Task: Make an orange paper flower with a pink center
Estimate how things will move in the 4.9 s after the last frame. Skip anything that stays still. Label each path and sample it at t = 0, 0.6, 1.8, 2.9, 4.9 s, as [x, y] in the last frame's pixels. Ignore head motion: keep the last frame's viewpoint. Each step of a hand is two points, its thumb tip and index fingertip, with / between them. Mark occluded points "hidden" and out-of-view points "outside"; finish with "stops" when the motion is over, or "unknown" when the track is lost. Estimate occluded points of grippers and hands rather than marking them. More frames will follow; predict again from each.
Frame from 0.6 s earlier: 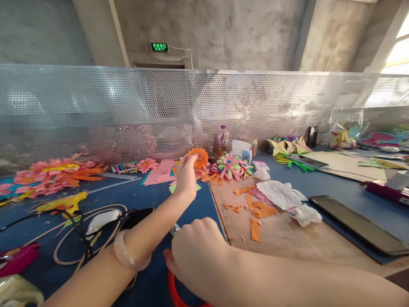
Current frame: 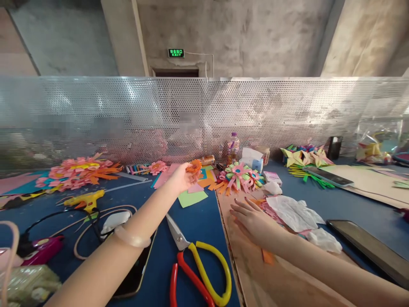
orange paper flower: [194, 170] [160, 169] [200, 207] hidden [185, 202]
small pink paper piece: hidden [176, 183] [206, 206] stops
left hand: [192, 163]/[195, 165] [160, 168]/[163, 166] [203, 197]/[202, 203] unknown
right hand: [236, 220]/[229, 214] [181, 195]/[183, 190] [220, 245]/[208, 235] [185, 287]/[197, 255] unknown

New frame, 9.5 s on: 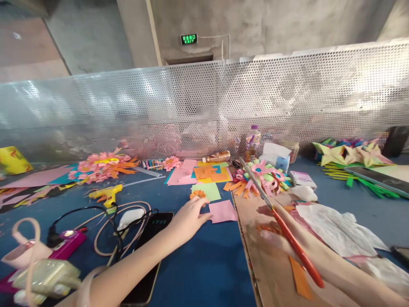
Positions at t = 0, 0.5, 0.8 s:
red and yellow scissors: [276, 217] [284, 221] [282, 222]
left hand: [211, 214]/[210, 207] [218, 211]/[212, 208] [220, 199]/[215, 196]
right hand: [264, 232]/[262, 210] [267, 225]/[270, 208] [268, 225]/[269, 220]

